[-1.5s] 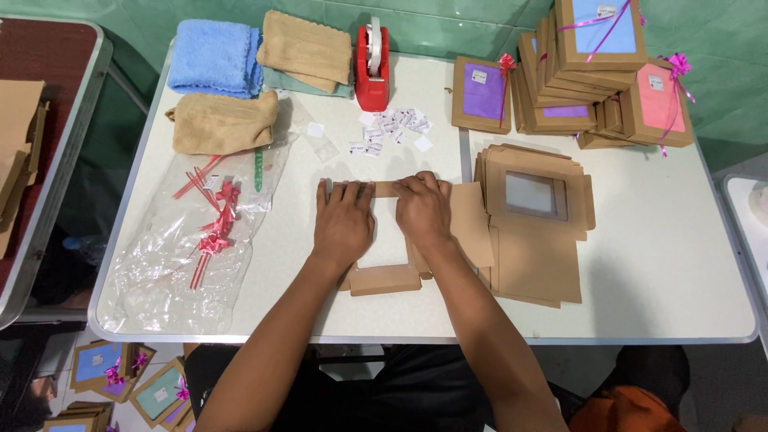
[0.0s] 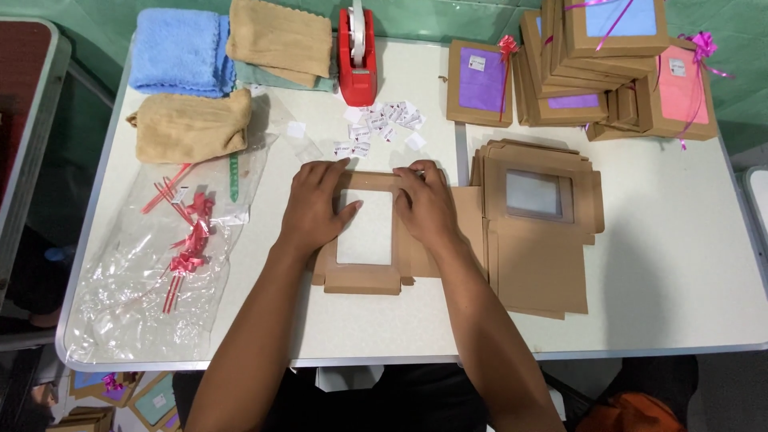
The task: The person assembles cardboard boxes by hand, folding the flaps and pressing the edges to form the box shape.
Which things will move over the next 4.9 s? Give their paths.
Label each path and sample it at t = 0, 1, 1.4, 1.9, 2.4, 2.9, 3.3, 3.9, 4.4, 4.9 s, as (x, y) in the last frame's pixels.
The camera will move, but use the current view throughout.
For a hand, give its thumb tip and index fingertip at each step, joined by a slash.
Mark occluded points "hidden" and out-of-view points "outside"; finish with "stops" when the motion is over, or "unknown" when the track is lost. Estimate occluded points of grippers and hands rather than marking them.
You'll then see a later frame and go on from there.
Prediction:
left hand: (356, 203)/(347, 161) (345, 195)/(341, 155) (345, 194)/(339, 154) (346, 195)/(346, 165) (344, 192)/(349, 181) (332, 191)/(350, 188) (346, 204)/(355, 191) (361, 209)/(358, 190) (357, 212)/(352, 186) (355, 212)/(353, 186)
right hand: (404, 191)/(397, 171) (400, 188)/(396, 166) (397, 188)/(394, 170) (394, 188)/(392, 172) (398, 184)/(393, 177) (398, 190)/(395, 190) (392, 198)/(387, 192) (380, 204)/(365, 187) (391, 200)/(382, 185) (397, 201)/(390, 186)

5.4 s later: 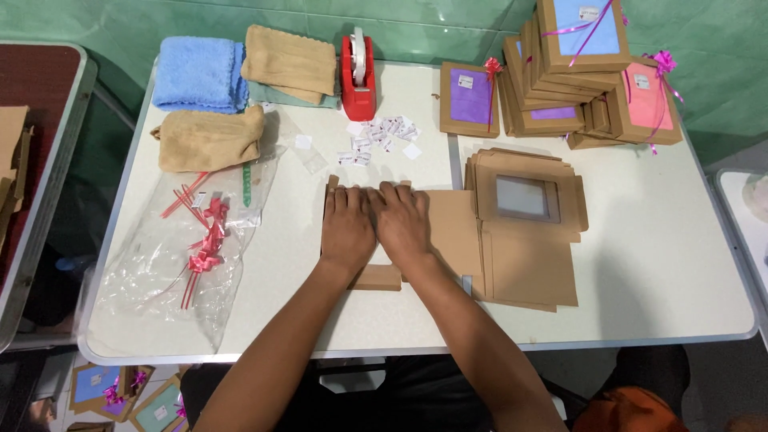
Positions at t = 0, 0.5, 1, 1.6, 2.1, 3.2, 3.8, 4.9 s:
left hand: (365, 214)/(361, 196) (361, 215)/(358, 197) (362, 214)/(359, 193) (356, 218)/(356, 191) (359, 220)/(355, 192) (354, 223)/(358, 203) (341, 217)/(350, 199) (333, 201)/(345, 183)
right hand: (384, 207)/(371, 193) (400, 208)/(395, 196) (386, 207)/(367, 193) (399, 211)/(402, 195) (389, 211)/(376, 193) (379, 221)/(366, 200) (401, 216)/(398, 201) (399, 191)/(398, 193)

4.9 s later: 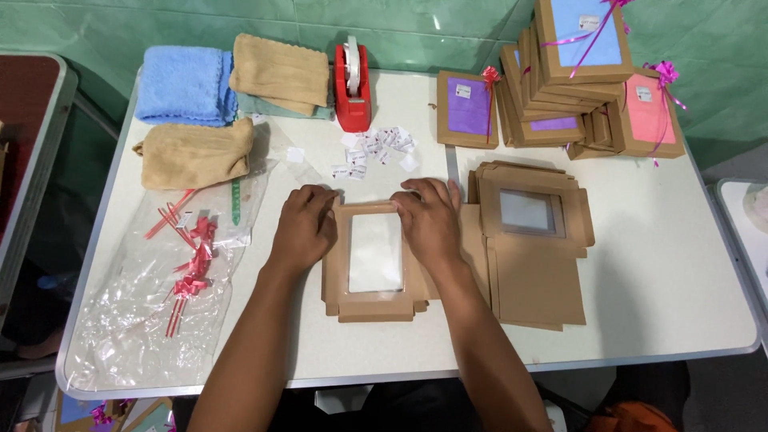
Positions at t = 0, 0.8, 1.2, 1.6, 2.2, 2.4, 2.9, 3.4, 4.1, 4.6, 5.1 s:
brown cardboard box blank with clear window: (406, 254) (413, 250) (413, 248) (416, 247) (418, 246) (417, 246) (417, 247) (418, 248) (416, 248) (417, 248) (417, 240)
left hand: (327, 213)/(339, 194) (333, 205)/(344, 199) (334, 205)/(343, 200) (338, 232)/(343, 216) (343, 238)/(345, 219) (340, 238)/(342, 212) (342, 234)/(345, 219) (344, 233)/(344, 217) (342, 227)/(343, 213) (343, 227)/(347, 209) (347, 232)/(338, 201)
right hand: (395, 201)/(394, 203) (403, 196)/(404, 200) (405, 192)/(404, 186) (407, 196)/(404, 190) (409, 197)/(405, 189) (410, 196)/(406, 189) (408, 197)/(405, 189) (409, 198)/(406, 190) (409, 199)/(407, 191) (409, 204)/(406, 195) (429, 187)/(433, 185)

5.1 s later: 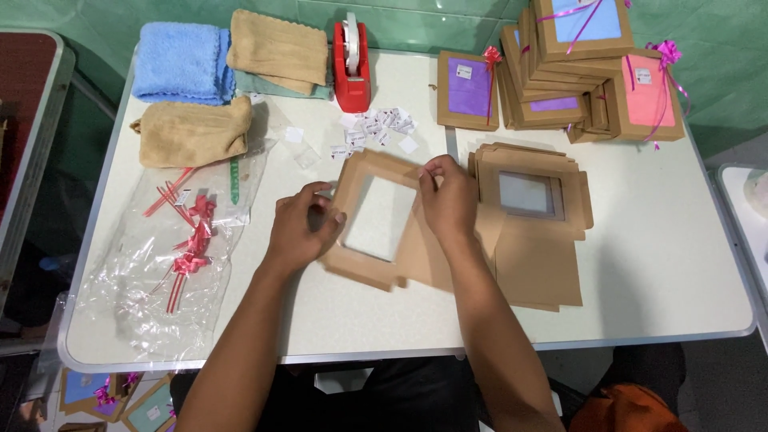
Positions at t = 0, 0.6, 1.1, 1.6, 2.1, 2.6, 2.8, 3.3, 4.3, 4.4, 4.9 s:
brown cardboard box blank with clear window: (410, 228) (381, 242) (359, 260) stops
left hand: (339, 219)/(331, 188) (307, 186)/(314, 177) (324, 176)/(335, 171) (327, 181)/(331, 181) (327, 182)/(330, 180) (336, 186)/(334, 181) (341, 191)/(336, 181) (338, 193)/(337, 191) (326, 193)/(331, 192) stops
right hand: (424, 174)/(428, 172) (414, 205)/(423, 197) (412, 203)/(420, 185) (411, 191)/(405, 179) (412, 188)/(400, 175) (407, 185)/(395, 176) (407, 185)/(394, 178) (403, 189)/(393, 189) (357, 205)/(342, 187) (357, 205)/(343, 187) (381, 205)/(373, 185)

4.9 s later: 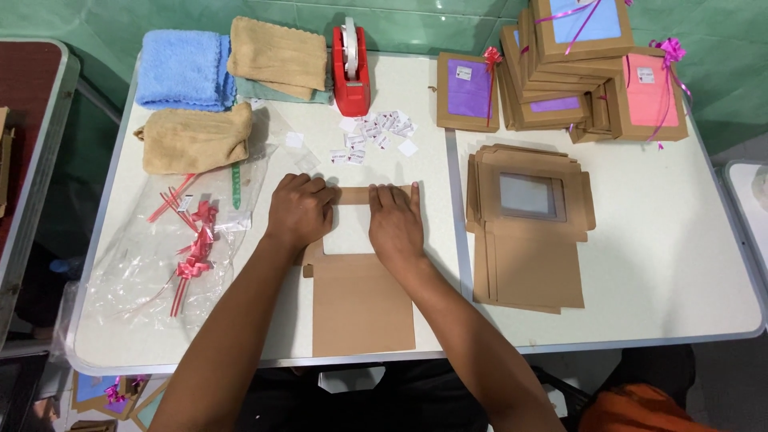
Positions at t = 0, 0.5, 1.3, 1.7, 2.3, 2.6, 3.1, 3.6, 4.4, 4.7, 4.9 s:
left hand: (326, 200)/(332, 200) (326, 200)/(331, 200) (327, 201)/(334, 199) (322, 200)/(332, 199) (318, 201)/(333, 199) (317, 208)/(334, 194) (324, 201)/(328, 178) (310, 193)/(318, 175) (315, 193)/(322, 183) (325, 200)/(325, 193) (323, 198)/(325, 195)
right hand: (382, 209)/(374, 189) (392, 216)/(391, 191) (363, 218)/(339, 199) (374, 212)/(359, 199) (401, 203)/(387, 194) (405, 204)/(389, 192) (384, 203)/(378, 185) (400, 192)/(391, 179) (397, 185)/(396, 193) stops

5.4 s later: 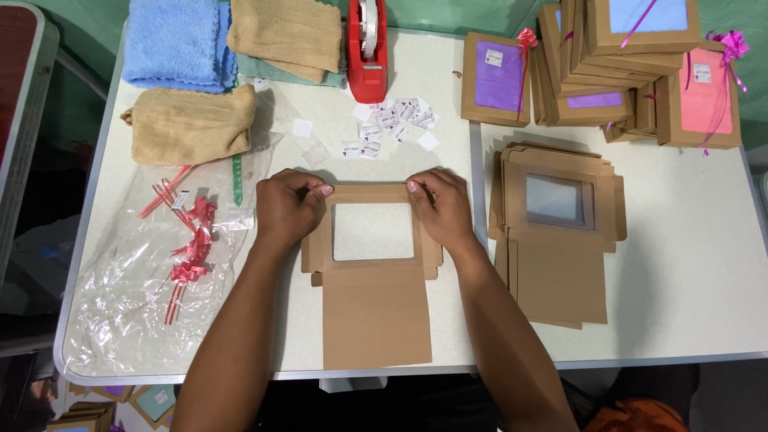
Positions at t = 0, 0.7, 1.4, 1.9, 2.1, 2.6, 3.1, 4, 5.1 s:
left hand: (328, 187)/(327, 190) (327, 190)/(330, 180) (323, 191)/(340, 182) (322, 191)/(339, 186) (320, 191)/(339, 187) (323, 192)/(341, 189) (325, 199)/(337, 201) (328, 215)/(338, 215) (336, 239)/(336, 213)
right hand: (412, 180)/(405, 185) (417, 181)/(406, 177) (428, 192)/(409, 168) (428, 191)/(409, 168) (428, 189)/(408, 168) (414, 193)/(396, 183) (410, 199)/(397, 198) (405, 215)/(394, 208) (363, 224)/(358, 205)

